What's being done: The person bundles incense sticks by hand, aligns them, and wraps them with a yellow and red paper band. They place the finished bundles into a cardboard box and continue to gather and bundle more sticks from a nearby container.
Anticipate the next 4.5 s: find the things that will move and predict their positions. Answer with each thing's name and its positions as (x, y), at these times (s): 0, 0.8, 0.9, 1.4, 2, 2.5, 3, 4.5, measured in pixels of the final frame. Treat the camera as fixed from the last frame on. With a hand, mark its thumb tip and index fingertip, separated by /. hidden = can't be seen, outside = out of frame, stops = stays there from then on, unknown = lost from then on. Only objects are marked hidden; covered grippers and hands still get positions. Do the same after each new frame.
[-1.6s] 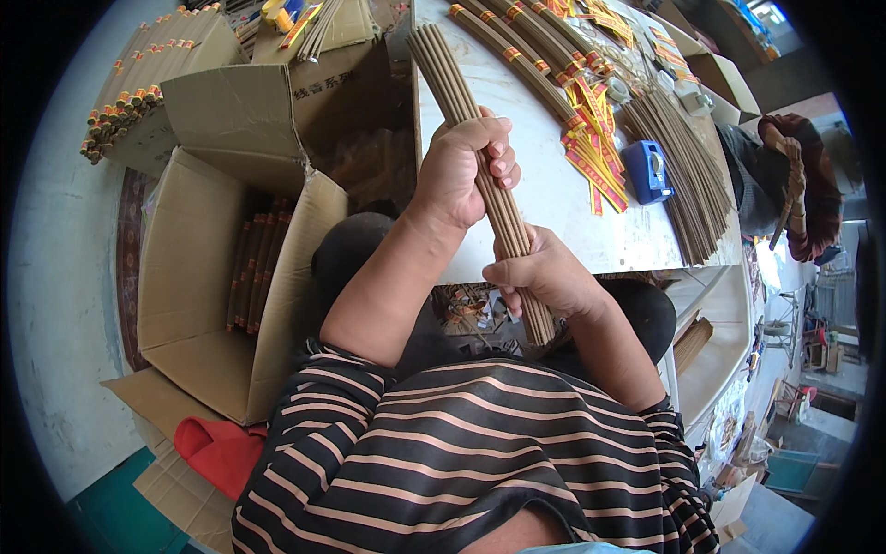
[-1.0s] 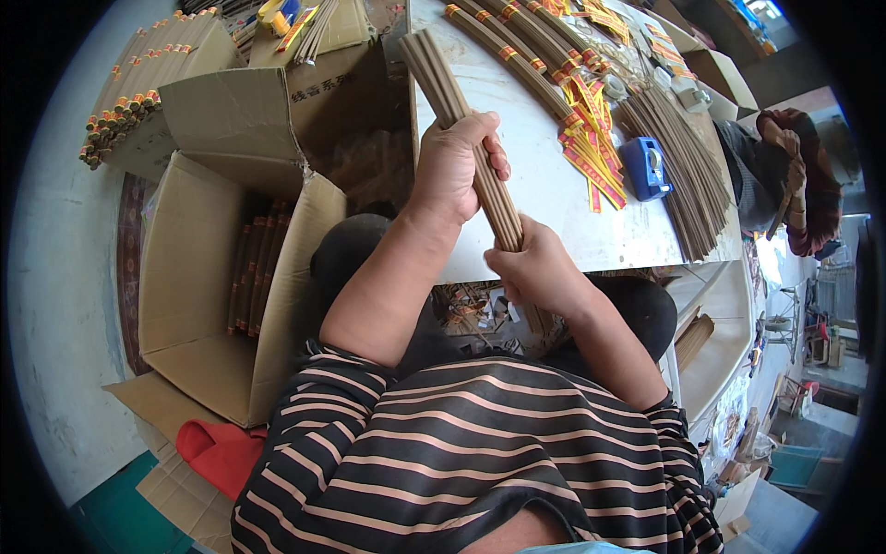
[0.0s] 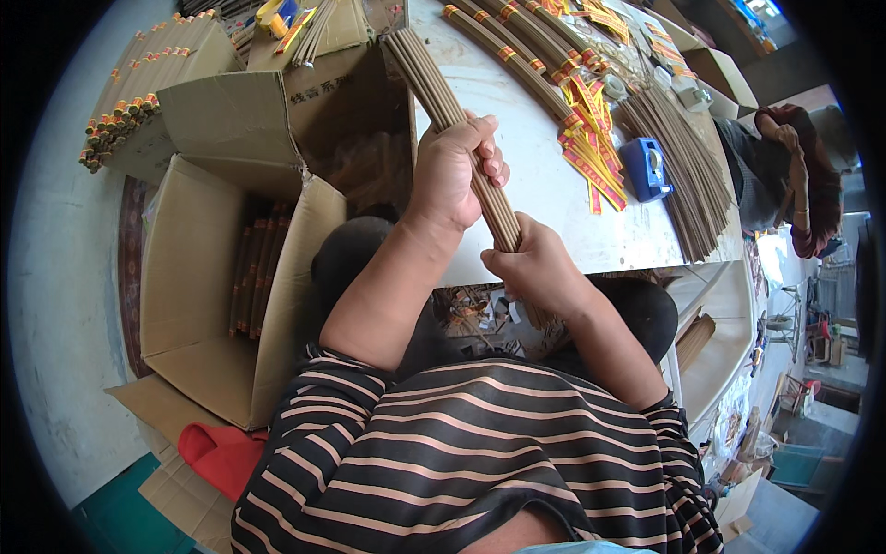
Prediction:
bundle of brown incense sticks: (479, 176) (475, 170) (475, 171) (473, 170) (474, 168) (466, 162) stops
right hand: (490, 256)/(502, 253) (486, 252)/(501, 245) (485, 256)/(501, 249) (484, 260)/(496, 252) (483, 261)/(495, 256) (488, 242)/(505, 235) (488, 247)/(500, 244) (475, 250)/(488, 244)

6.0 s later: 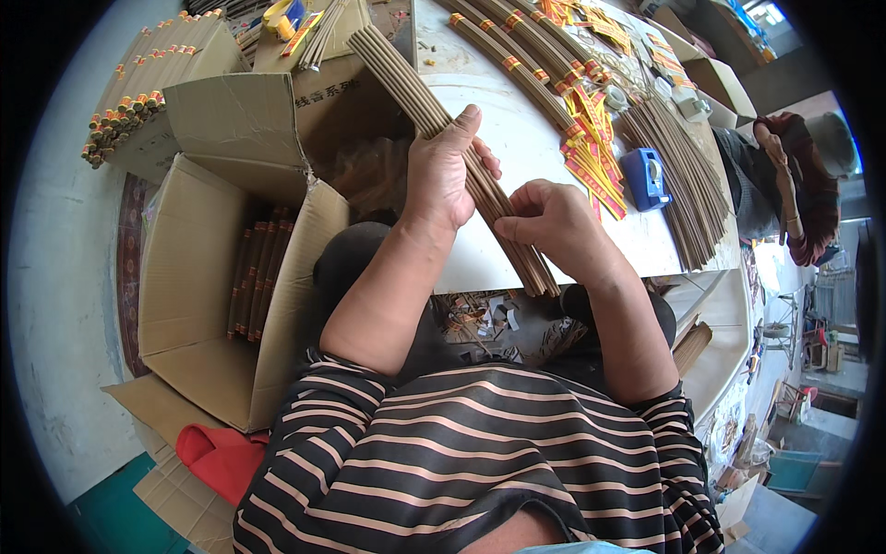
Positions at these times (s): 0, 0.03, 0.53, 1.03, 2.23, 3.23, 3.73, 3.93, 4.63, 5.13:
bundle of brown incense sticks: (464, 158) (464, 158) (466, 164) (455, 166) (442, 152) (446, 138) (447, 138) (450, 145) (420, 133) (446, 143)
small bunch of loose incense sticks: hidden hidden hidden (489, 162) (555, 164) stops
single brown incense stick: hidden hidden hidden hidden hidden hidden (456, 147) (463, 157) (578, 195) (568, 157)
left hand: (473, 108)/(473, 125) (473, 108)/(473, 125) (465, 104)/(463, 121) (442, 93)/(451, 124) (431, 89)/(435, 125) (471, 105)/(468, 143) (471, 106)/(468, 143) (456, 98)/(456, 137) (422, 87)/(418, 118) (460, 104)/(450, 137)
right hand: (501, 228)/(512, 219) (501, 227)/(512, 219) (500, 218)/(512, 213) (515, 213)/(527, 211) (479, 235)/(502, 233) (489, 217)/(508, 210) (490, 213)/(503, 210) (499, 224)/(508, 220) (604, 258)/(610, 257) (476, 236)/(482, 228)

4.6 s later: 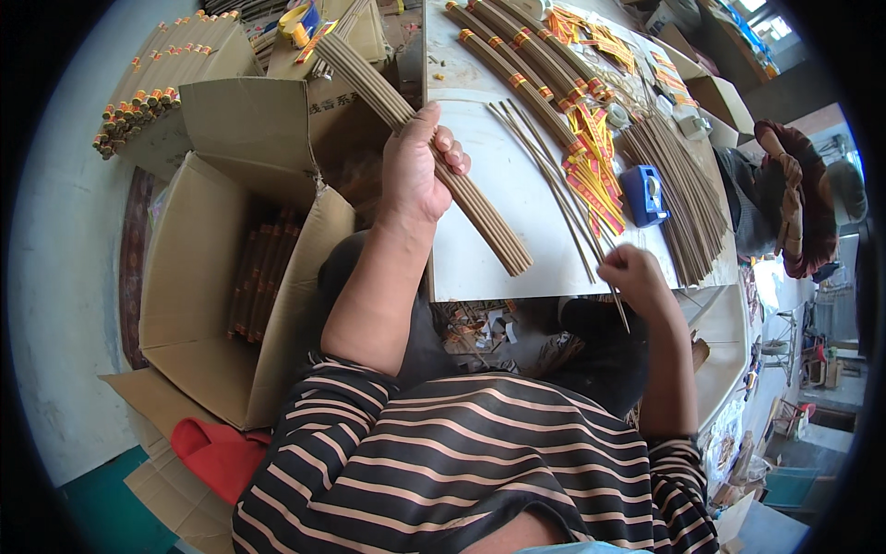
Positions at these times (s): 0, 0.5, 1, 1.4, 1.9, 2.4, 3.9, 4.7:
bundle of brown incense sticks: (429, 147) (453, 157) (446, 158) (442, 155) (451, 157) (441, 156) (466, 176) (466, 173)
single brown incense stick: (577, 211) (568, 174) (568, 174) (568, 174) (568, 174) hidden hidden hidden
left hand: (432, 102)/(428, 132) (468, 120)/(457, 151) (453, 115)/(458, 152) (441, 109)/(448, 145) (451, 109)/(459, 143) (437, 106)/(443, 140) (453, 112)/(463, 144) (473, 124)/(457, 152)
right hand: (602, 273)/(607, 272) (478, 246)/(485, 240) (481, 231)/(505, 234) (472, 243)/(498, 243) (467, 255)/(492, 253) (546, 219)/(556, 218) (499, 239)/(494, 212) (465, 274)/(484, 268)

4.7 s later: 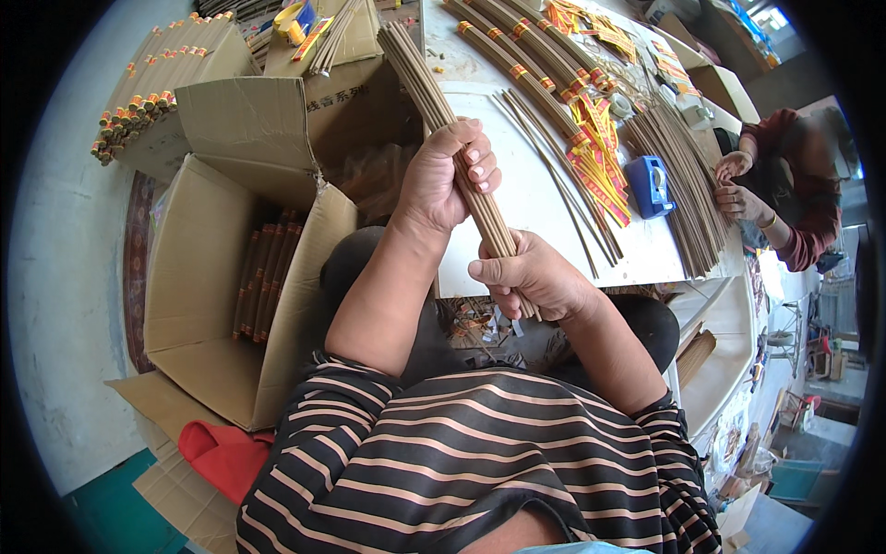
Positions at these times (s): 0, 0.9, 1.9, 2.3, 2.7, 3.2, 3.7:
bundle of brown incense sticks: (468, 166) (503, 105) (502, 173) (515, 203) (539, 244) (504, 230) (463, 209)
left hand: (474, 116)/(458, 145) (578, 119)/(544, 129) (536, 95)/(517, 132) (567, 143)/(550, 168) (582, 167)/(559, 194) (504, 153)/(494, 204) (438, 135)/(447, 170)
right hand: (469, 269)/(488, 263) (485, 219)/(491, 200) (514, 267)/(533, 263) (516, 297)/(537, 293) (524, 336)/(534, 328) (520, 339)/(529, 329) (580, 226)/(590, 228)

